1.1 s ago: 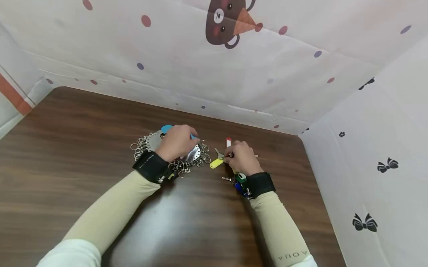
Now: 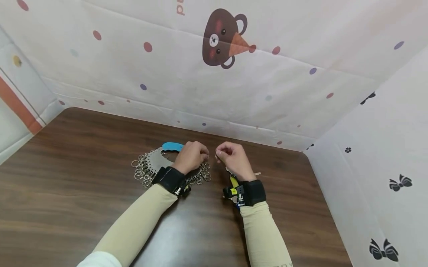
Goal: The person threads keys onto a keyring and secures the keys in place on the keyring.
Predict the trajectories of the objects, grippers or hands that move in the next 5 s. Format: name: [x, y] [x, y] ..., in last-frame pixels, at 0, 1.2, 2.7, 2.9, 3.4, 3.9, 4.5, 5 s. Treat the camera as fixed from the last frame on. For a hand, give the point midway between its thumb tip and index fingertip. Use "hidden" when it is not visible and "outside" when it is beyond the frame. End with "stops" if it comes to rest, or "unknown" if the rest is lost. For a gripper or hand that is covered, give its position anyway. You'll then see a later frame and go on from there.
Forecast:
key with yellow tag: [218, 159] [211, 166] [211, 166] [210, 165] [212, 165] [211, 168] stops
left hand: [210, 157] [205, 154] [207, 159] [207, 158] [207, 160] [205, 160] stops
right hand: [218, 153] [208, 158] stops

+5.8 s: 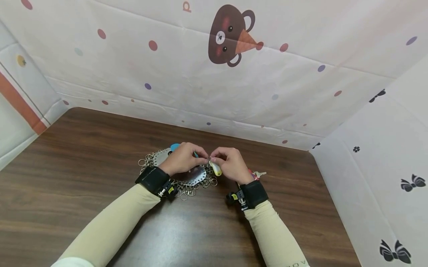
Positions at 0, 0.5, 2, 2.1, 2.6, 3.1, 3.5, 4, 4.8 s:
key with yellow tag: [215, 168] [216, 170] [217, 170] [216, 170] [218, 169] [219, 168] [218, 169] [224, 163] [221, 159]
right hand: [211, 160] [212, 162] [212, 165] [211, 166] [212, 163] [213, 161] [212, 163] [222, 155] [239, 168]

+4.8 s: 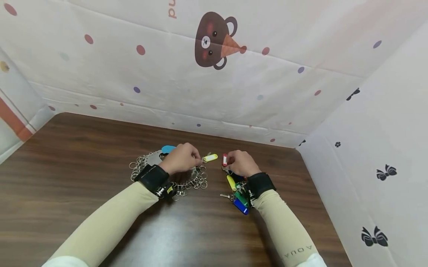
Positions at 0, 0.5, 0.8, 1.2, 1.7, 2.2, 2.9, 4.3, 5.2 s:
key with red tag: [225, 160] [223, 153] [225, 164] [220, 169] [207, 171] [207, 171] [206, 172] [209, 170] [211, 168]
left hand: [202, 165] [207, 170] [208, 172] [205, 165] [203, 164] [201, 164] [199, 163] [199, 169] [197, 171]
right hand: [229, 167] [228, 151] [221, 154] [213, 161] [204, 165] [202, 165] [202, 164] [202, 167] [204, 165]

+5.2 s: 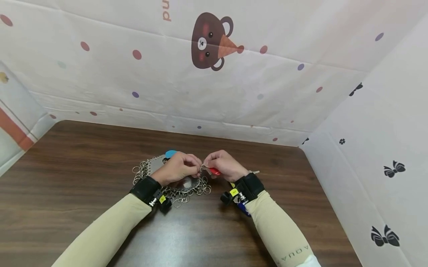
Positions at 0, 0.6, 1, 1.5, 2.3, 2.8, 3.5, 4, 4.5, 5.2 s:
metal key organizer with blue handle and rings: [158, 164] [158, 165] [158, 164] [158, 164] [158, 167] [159, 168] [163, 165] [165, 170] [163, 164] [163, 165]
key with red tag: [213, 171] [212, 172] [210, 175] [211, 176] [212, 180] [213, 178] [218, 164] [217, 165] [217, 165] hidden
key with yellow tag: [234, 188] [234, 188] [234, 188] [234, 188] [234, 188] [234, 188] [234, 188] [238, 184] [234, 178] [224, 185]
left hand: [199, 174] [203, 170] [202, 169] [202, 171] [203, 172] [205, 170] [208, 169] [211, 181] [201, 173] [199, 173]
right hand: [206, 167] [206, 166] [205, 169] [205, 170] [207, 174] [208, 173] [220, 157] [229, 168] [228, 169] [211, 174]

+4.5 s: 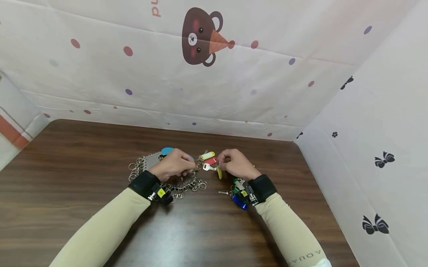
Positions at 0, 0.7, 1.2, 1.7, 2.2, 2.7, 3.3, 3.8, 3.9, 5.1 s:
key with yellow tag: [219, 172] [209, 178] [205, 176] [204, 177] [204, 177] [204, 176] [203, 179] hidden hidden [204, 175]
right hand: [221, 167] [203, 172] [200, 171] [199, 171] [199, 170] [199, 169] [195, 171] [197, 171] stops

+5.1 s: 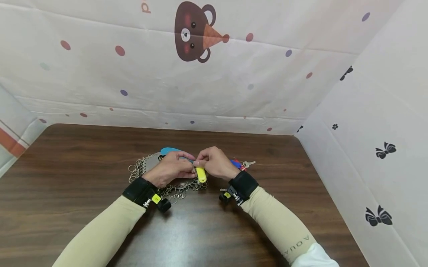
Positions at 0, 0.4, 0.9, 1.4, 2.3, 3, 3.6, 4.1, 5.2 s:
key with yellow tag: [201, 174] [201, 172] [204, 173] [203, 175] [203, 177] [202, 173] [205, 163] [200, 172] [203, 165]
right hand: [196, 166] [198, 164] [200, 164] [198, 167] [201, 177] [203, 174] [207, 159] [201, 172] [207, 163]

